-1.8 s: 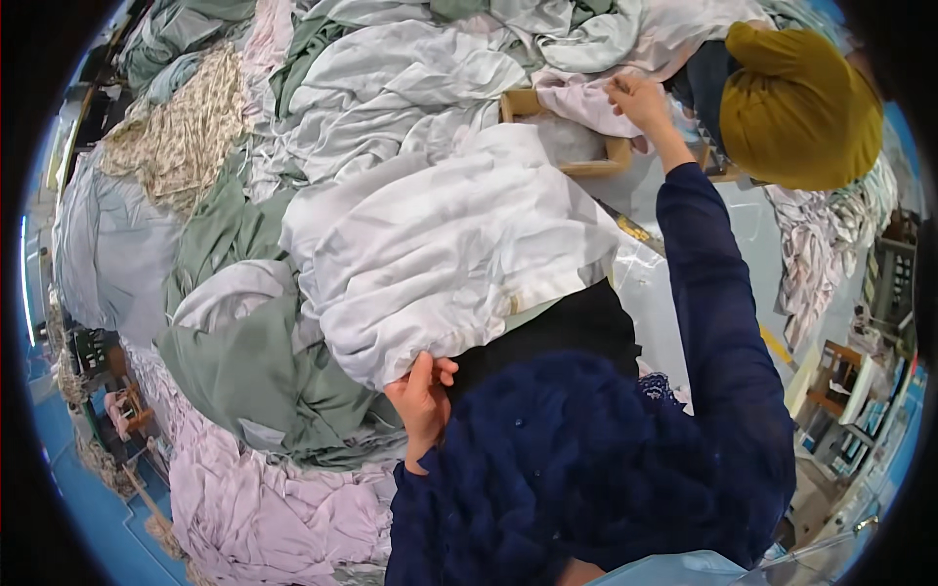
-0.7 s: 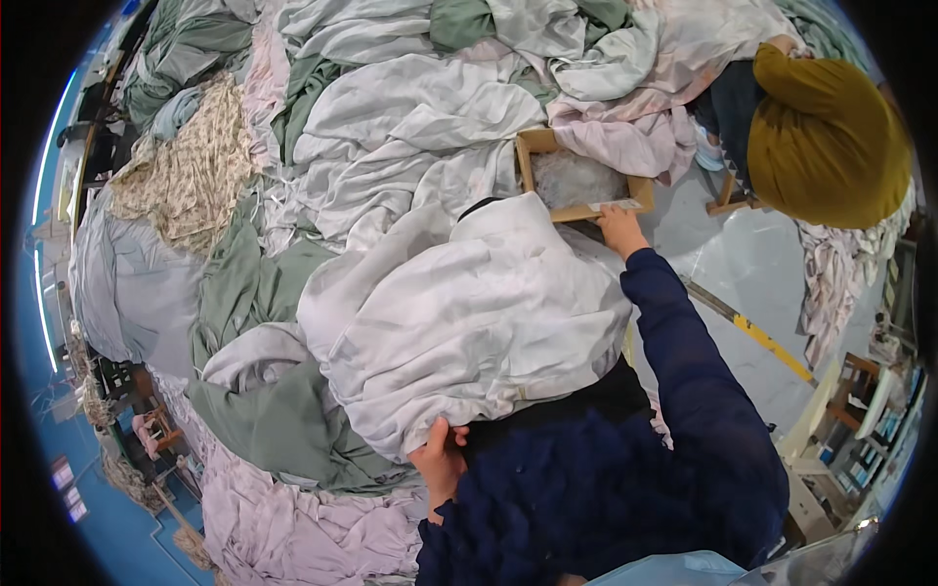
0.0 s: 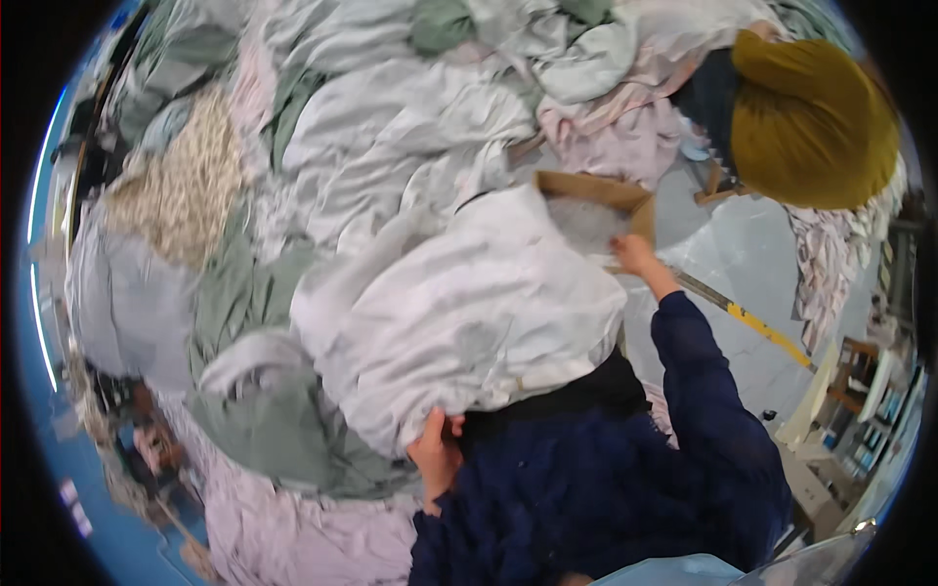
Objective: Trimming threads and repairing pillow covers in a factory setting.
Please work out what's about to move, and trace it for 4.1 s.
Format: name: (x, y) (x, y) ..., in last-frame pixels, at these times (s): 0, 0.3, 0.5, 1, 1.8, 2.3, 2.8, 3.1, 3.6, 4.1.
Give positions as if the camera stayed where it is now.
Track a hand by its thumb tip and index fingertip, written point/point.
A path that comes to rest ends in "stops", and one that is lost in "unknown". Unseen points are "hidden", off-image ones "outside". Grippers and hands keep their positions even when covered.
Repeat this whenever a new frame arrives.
white and green pillow cover: (457, 315) (437, 336) (427, 351) (416, 376) (424, 374) (428, 374) (424, 362) (421, 361) (449, 306) (433, 334)
small black thread snips: (591, 232) (587, 262) (480, 385) (456, 422) (503, 372) (514, 384) (628, 331) (693, 278) (681, 251) (680, 253)
shallow cardboard box: (594, 217) (593, 254) stops
left hand: (438, 405)/(438, 400) (444, 408)/(440, 397) (441, 420)/(437, 408) (443, 435)/(441, 423) (434, 440)/(430, 426) (431, 444)/(426, 429) (435, 424)/(443, 417) (390, 424)/(407, 418) (423, 439)/(437, 435) (433, 405)/(441, 397)
right hand: (619, 252)/(619, 249) (567, 277)/(555, 267) (473, 400)/(452, 381) (456, 430)/(442, 423) (483, 380)/(484, 379) (501, 390)/(499, 385) (611, 321)/(599, 316) (668, 274)/(661, 262) (669, 250)/(665, 238) (665, 254)/(663, 240)

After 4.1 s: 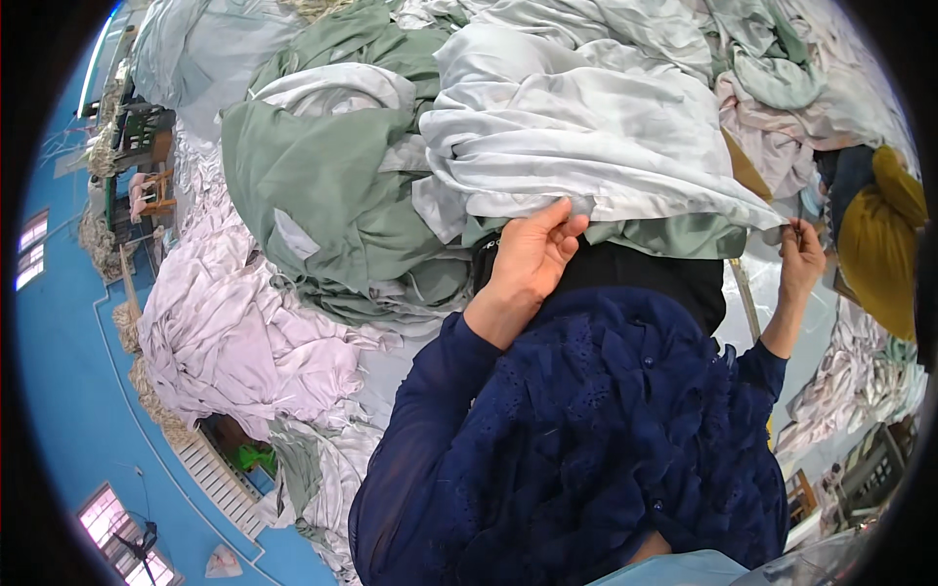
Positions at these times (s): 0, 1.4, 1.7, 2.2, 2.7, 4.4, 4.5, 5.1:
small black thread snips: (797, 234) (637, 178) (650, 170) (602, 202) (770, 189) (730, 230) (725, 228) (623, 188)
left hand: (558, 200)/(566, 201) (572, 219)/(577, 212) stops
right hand: (788, 226)/(790, 216) (623, 187)/(623, 189) (632, 186)/(635, 180) (602, 207)/(606, 201) (742, 177)/(745, 176) (720, 225)/(723, 222) (709, 222)/(712, 218) (616, 200)/(621, 190)

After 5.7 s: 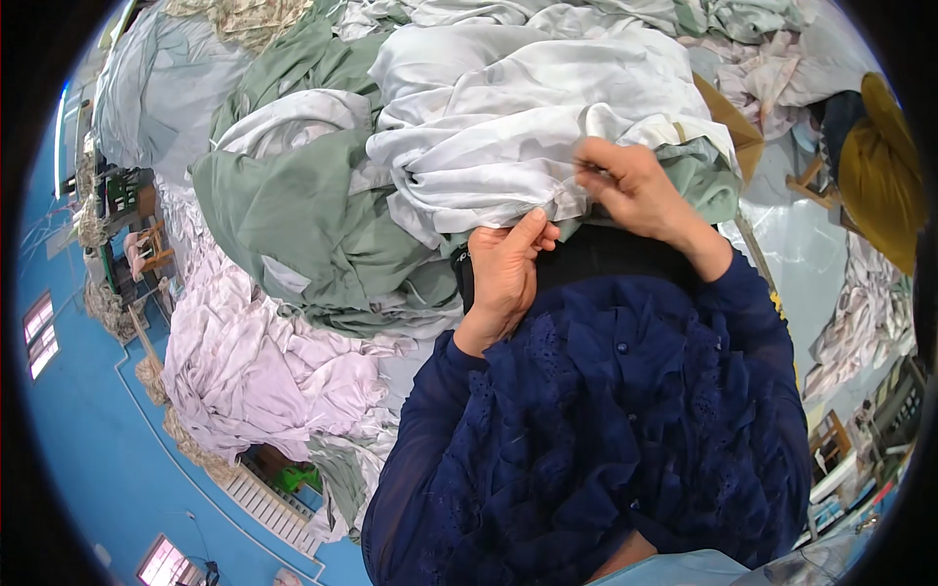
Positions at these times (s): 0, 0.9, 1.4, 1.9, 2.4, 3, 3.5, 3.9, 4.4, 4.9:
white and green pillow cover: (542, 125) (601, 129) (571, 124) (557, 132) (592, 206) (553, 143) (546, 137) (531, 141) (533, 123) (544, 128)
small black thread snips: (595, 168) (799, 214) (743, 188) (745, 193) (745, 146) (739, 87) (682, 105) (706, 71) (504, 141) (484, 173)
left hand: (539, 212)/(542, 204) (470, 179)/(470, 169) (444, 211)/(420, 159) (426, 202)/(423, 178) (315, 290)/(319, 283) (396, 154)/(400, 172) (399, 179)/(400, 181) (375, 205)/(378, 199) (405, 222)/(406, 210) (437, 283)/(438, 262)
right hand: (585, 178)/(589, 176) (790, 207)/(786, 209) (740, 194)/(747, 163) (736, 189)/(735, 176) (847, 167)/(846, 165) (721, 86)/(725, 89) (686, 103)/(683, 92) (693, 75)/(692, 72) (483, 162)/(434, 122) (494, 186)/(458, 180)

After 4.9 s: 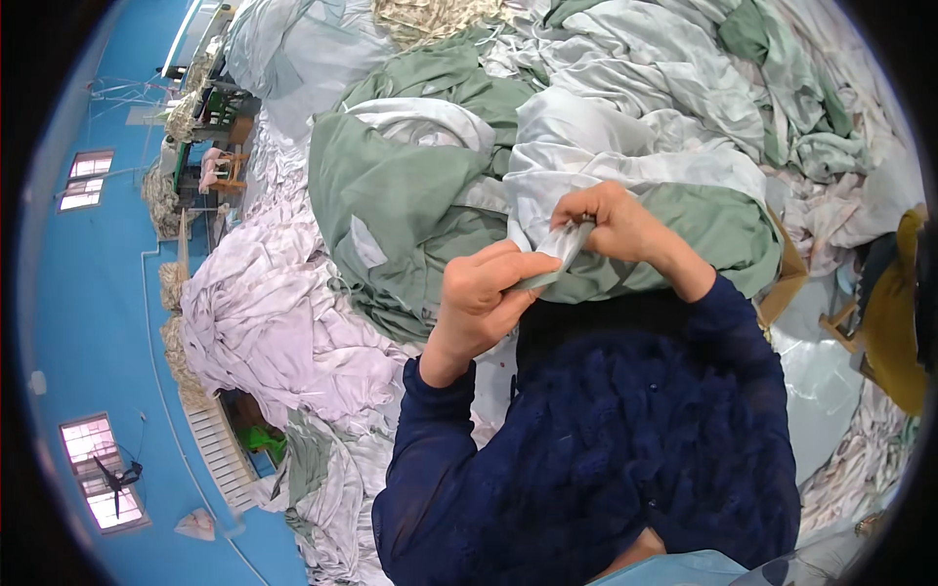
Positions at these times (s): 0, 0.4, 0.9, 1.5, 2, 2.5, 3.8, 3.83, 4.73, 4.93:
white and green pillow cover: (638, 198) (634, 179) (668, 190) (662, 202) stops
small black thread snips: (583, 218) (823, 176) hidden hidden hidden hidden (778, 255) (776, 253) (831, 269) (821, 259)
left hand: (528, 280)/(539, 262) (459, 208)/(456, 197) (477, 194)/(472, 176) (490, 206)/(484, 180) (495, 211)/(488, 187) (493, 212)/(484, 186) (519, 239)/(516, 189) (520, 239)/(517, 188) (591, 247)/(596, 191) (720, 276)/(745, 240)
right hand: (586, 231)/(564, 216) (799, 156)/(795, 127) (830, 219)/(832, 205) (831, 249)/(834, 238) (821, 255)/(824, 246) (813, 258)/(819, 254) (764, 253)/(768, 258) (762, 253)/(764, 258) (819, 259)/(814, 263) (809, 261)/(807, 264)

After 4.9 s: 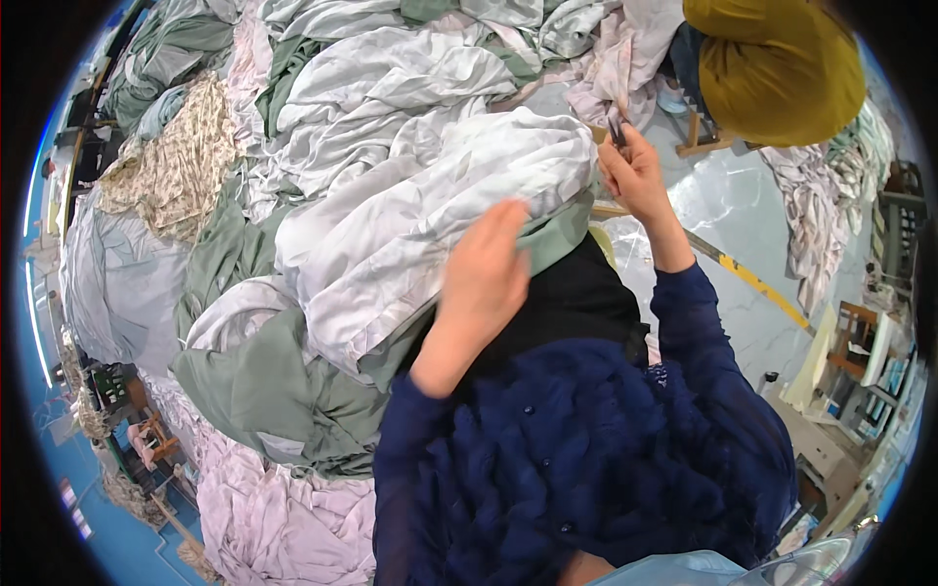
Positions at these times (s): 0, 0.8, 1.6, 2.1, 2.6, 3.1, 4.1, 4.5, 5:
small black thread snips: (617, 135) (605, 168) (703, 174) (591, 177) (587, 163) (627, 161) (628, 162) (568, 180) (624, 162)
left hand: (523, 255)/(517, 205) (568, 214)/(559, 182) (565, 215)/(557, 183) unknown
right hand: (605, 148)/(607, 153) (585, 174)/(580, 179) (705, 182)/(706, 183) (577, 192)/(581, 188) (574, 174)/(574, 177) (619, 163)/(621, 147) (622, 165)/(624, 154) (569, 186)/(575, 180) (615, 167)/(622, 169)

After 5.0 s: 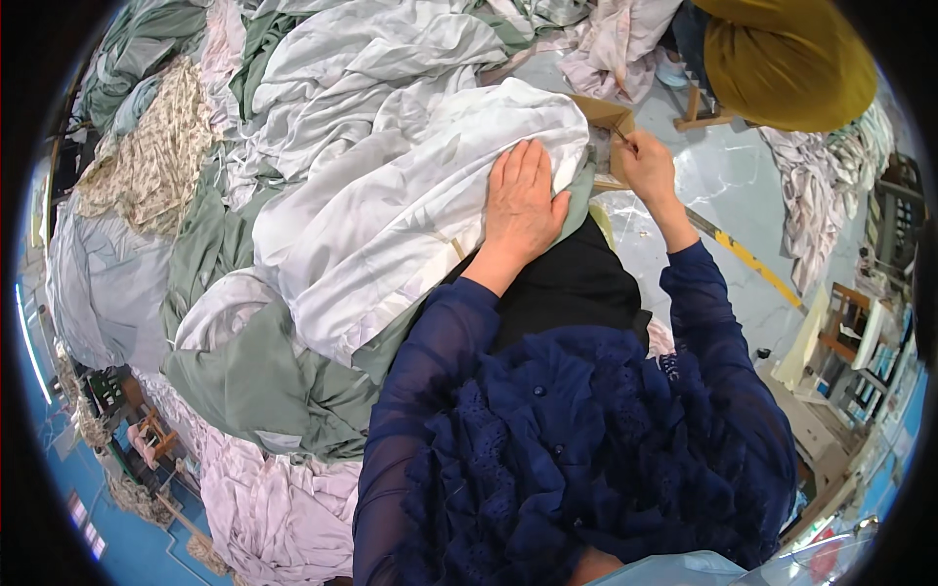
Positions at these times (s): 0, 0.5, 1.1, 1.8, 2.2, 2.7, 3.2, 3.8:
white and green pillow cover: (415, 220) (420, 216) (430, 228) (374, 258) (368, 262) stops
small black thread snips: (626, 139) (634, 137) (546, 201) (382, 332) (366, 345) stops
left hand: (565, 196)/(546, 153) (568, 197)/(550, 153) (482, 332)/(477, 319) (363, 360)/(366, 354) (360, 350)/(344, 338) stops
right hand: (616, 145)/(623, 146) (615, 139)/(619, 148) (589, 139)/(579, 121) (396, 337)/(374, 325) (387, 345)/(362, 339) (382, 347)/(361, 338) stops

